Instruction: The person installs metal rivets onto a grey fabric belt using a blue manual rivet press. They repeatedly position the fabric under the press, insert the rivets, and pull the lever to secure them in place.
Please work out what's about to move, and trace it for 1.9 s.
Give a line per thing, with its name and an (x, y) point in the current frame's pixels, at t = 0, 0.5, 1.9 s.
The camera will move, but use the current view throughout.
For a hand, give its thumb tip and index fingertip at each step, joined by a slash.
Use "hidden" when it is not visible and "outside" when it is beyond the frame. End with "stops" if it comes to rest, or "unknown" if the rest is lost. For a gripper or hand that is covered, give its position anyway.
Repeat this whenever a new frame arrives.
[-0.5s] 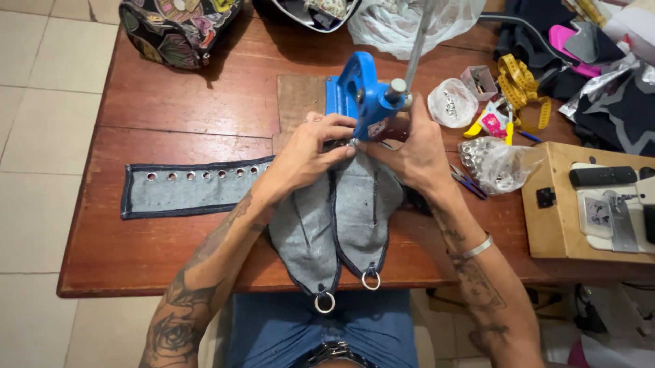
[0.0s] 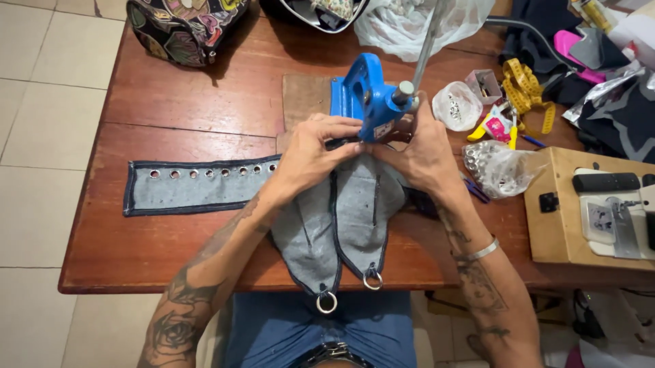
metal lever of the blue rivet press: (428, 41) (428, 41) (498, 114)
right hand: (359, 149)/(396, 108) (369, 150)/(393, 123) outside/(514, 185)

